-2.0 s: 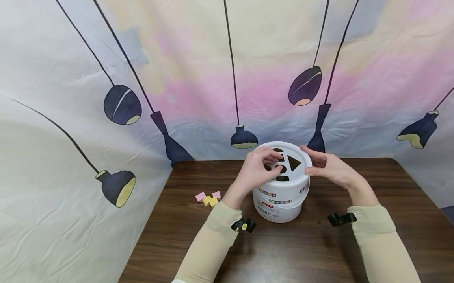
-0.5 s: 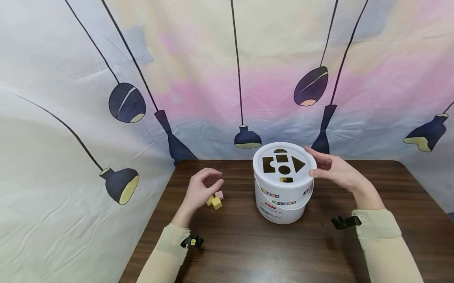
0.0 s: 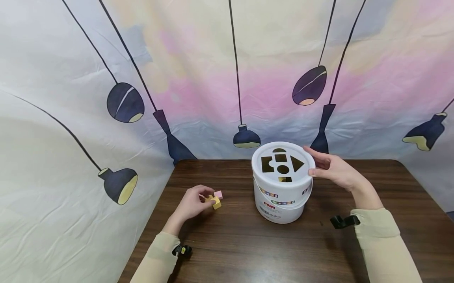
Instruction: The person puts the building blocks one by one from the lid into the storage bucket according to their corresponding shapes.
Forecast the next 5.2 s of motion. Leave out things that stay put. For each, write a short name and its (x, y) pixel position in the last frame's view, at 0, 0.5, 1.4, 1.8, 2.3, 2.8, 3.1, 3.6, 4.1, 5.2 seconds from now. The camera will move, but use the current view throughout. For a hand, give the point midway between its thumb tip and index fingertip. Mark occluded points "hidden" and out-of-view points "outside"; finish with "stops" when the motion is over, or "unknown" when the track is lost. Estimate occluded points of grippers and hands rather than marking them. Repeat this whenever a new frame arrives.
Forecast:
yellow cube block: (216, 204) (215, 203) (215, 203) (216, 203) (215, 203) (216, 201) (215, 198) (218, 192) (226, 179) (266, 154)
left hand: (209, 198) (208, 203) (208, 205) (208, 204) (209, 204) (209, 202) (208, 199) (211, 192) (220, 179) (261, 153)

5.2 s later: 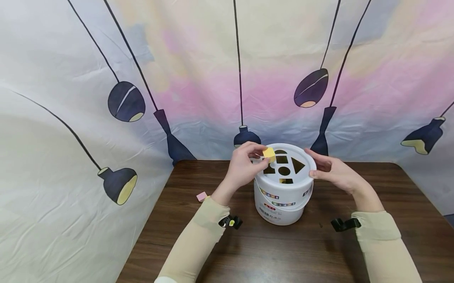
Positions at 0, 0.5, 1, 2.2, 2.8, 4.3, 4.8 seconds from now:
yellow cube block: (269, 155) (277, 153) (281, 155) (283, 158) hidden hidden hidden
left hand: (263, 155) (271, 152) (274, 154) (275, 156) (276, 155) (205, 179) (193, 189)

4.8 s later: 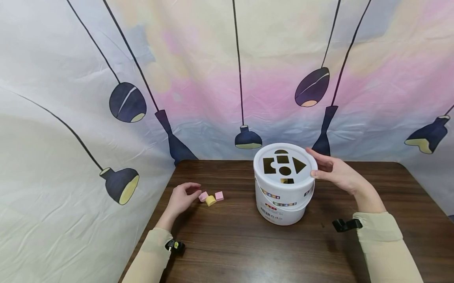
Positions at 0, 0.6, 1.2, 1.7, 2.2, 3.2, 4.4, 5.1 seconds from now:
pink half-round block: (204, 197) (204, 196) (204, 196) (202, 196) (202, 197) (224, 170) (278, 148) (283, 148)
left hand: (195, 189) (196, 195) (198, 196) (197, 197) (197, 197) (220, 170) (277, 146) (279, 147)

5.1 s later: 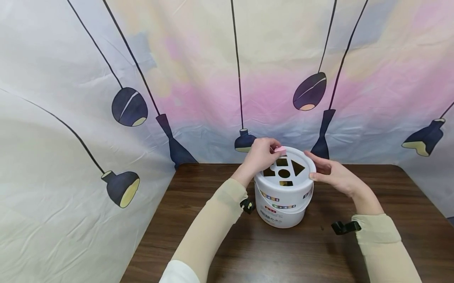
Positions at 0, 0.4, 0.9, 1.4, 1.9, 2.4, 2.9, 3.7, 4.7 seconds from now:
pink rectangular block: (219, 199) (219, 199) (219, 199) (219, 199) (219, 199) (219, 199) (219, 199) (220, 189) (243, 167)
left hand: (278, 150) (276, 150) (266, 151) (224, 173) (213, 196) (215, 199) (215, 200) (215, 191) (240, 166)

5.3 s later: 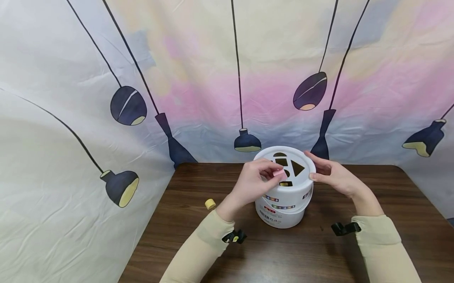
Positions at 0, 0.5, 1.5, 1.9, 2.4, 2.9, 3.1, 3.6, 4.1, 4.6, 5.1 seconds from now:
left hand: (278, 175) (284, 180) (282, 181) (276, 179) (243, 173) (218, 192) (213, 198) (208, 205) stops

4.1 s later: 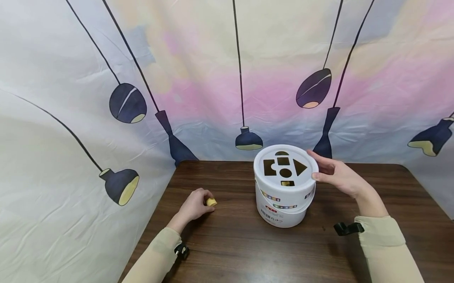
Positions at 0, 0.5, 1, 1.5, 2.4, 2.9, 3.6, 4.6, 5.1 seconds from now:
yellow half-round block: (211, 202) (211, 202) (210, 201) (215, 192) (227, 173) (236, 159) (273, 151) (281, 151) (282, 153)
left hand: (208, 206) (207, 206) (206, 204) (210, 194) (223, 175) (233, 160) (270, 150) (277, 148) (278, 152)

